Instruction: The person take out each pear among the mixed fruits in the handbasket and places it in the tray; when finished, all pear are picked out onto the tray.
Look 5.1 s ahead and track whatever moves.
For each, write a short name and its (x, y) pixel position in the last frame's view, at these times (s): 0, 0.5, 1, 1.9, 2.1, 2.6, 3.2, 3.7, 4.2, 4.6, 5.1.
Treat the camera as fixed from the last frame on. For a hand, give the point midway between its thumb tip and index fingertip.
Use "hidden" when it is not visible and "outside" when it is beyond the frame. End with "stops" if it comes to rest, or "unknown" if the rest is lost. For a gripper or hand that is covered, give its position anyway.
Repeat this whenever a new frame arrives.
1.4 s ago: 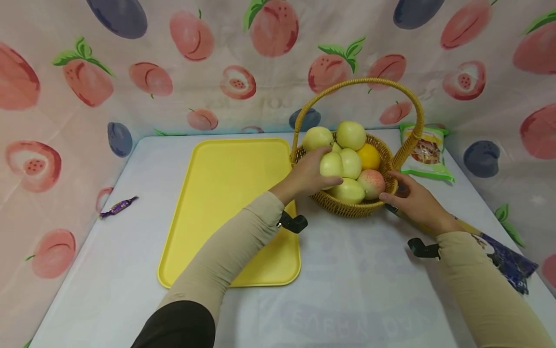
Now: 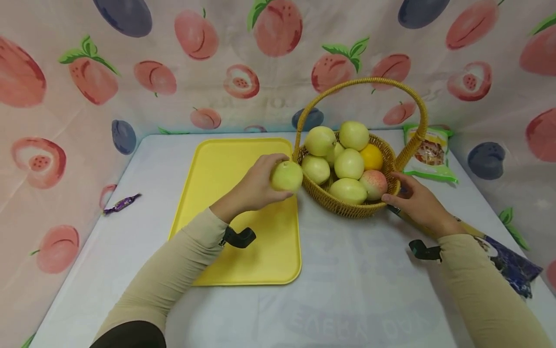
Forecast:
pale green pear: (287, 177) (254, 162) (227, 148) (207, 145) (207, 147) (205, 145) (205, 143) stops
left hand: (291, 176) (260, 161) (232, 147) (211, 144) (211, 144) (207, 138) (205, 135) (206, 132) (225, 132) (249, 143) (295, 163)

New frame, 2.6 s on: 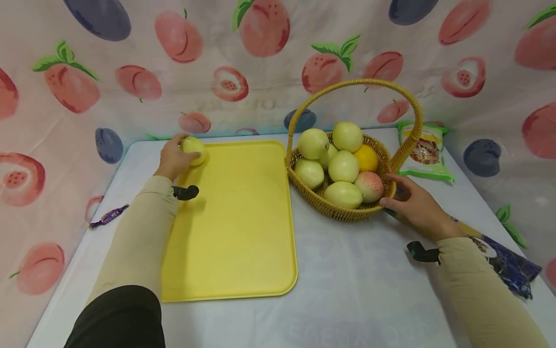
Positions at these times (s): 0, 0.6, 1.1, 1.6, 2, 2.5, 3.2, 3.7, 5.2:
pale green pear with dark stem: (313, 144) (313, 144) (313, 144) (313, 144) (313, 144) (313, 144) (313, 144) (318, 143) (327, 147)
left hand: (196, 143) (194, 140) (194, 137) (214, 137) (239, 147) (287, 168) (328, 165) (332, 143) (335, 144)

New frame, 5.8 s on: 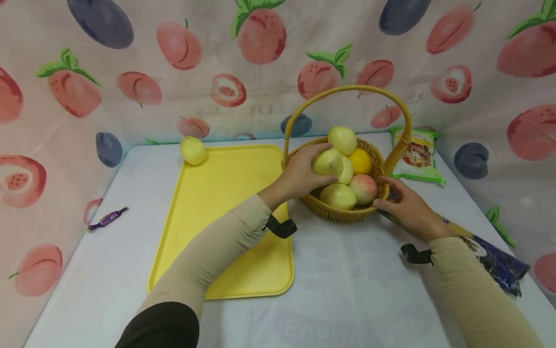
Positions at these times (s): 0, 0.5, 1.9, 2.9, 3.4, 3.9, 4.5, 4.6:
pale green pear with dark stem: (328, 164) (314, 177) (243, 159) (233, 154) (239, 153) (238, 151) stops
left hand: (336, 161) (324, 175) (250, 153) (239, 146) (243, 144) (240, 140) stops

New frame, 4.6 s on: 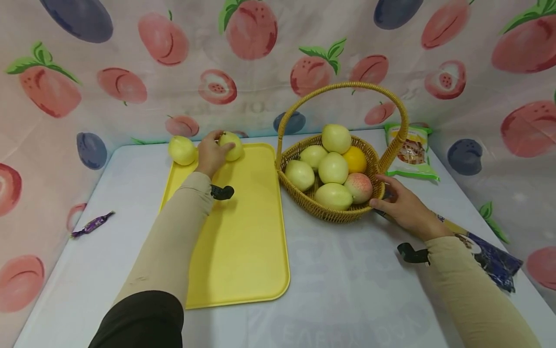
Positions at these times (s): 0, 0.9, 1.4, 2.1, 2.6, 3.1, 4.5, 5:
left hand: (231, 137) (232, 143) (256, 163) (313, 174) (336, 186) (346, 191) stops

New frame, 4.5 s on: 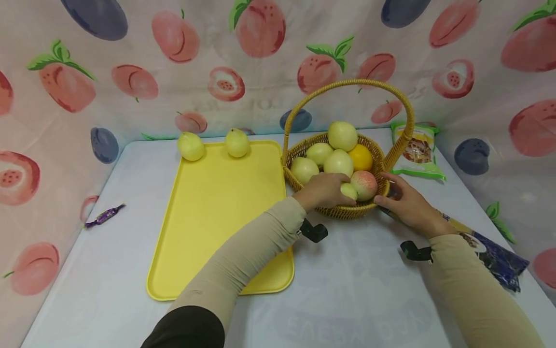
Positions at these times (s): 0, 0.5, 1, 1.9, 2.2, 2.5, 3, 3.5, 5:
oval pale green pear: (345, 192) (345, 192) (343, 188) (326, 182) (319, 182) (312, 181) (284, 174) (244, 178) (188, 169)
left hand: (353, 191) (353, 191) (352, 183) (334, 179) (328, 180) (320, 177) (287, 172) (248, 175) (189, 163)

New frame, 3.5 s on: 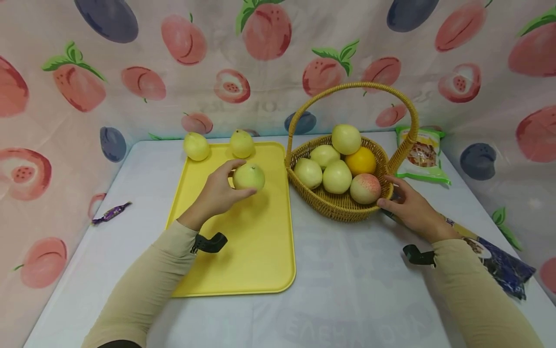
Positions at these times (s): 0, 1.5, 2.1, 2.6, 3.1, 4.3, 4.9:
oval pale green pear: (248, 179) (193, 169) stops
left hand: (252, 176) (194, 163) (190, 161) (188, 158) (199, 152) (299, 181) (333, 173)

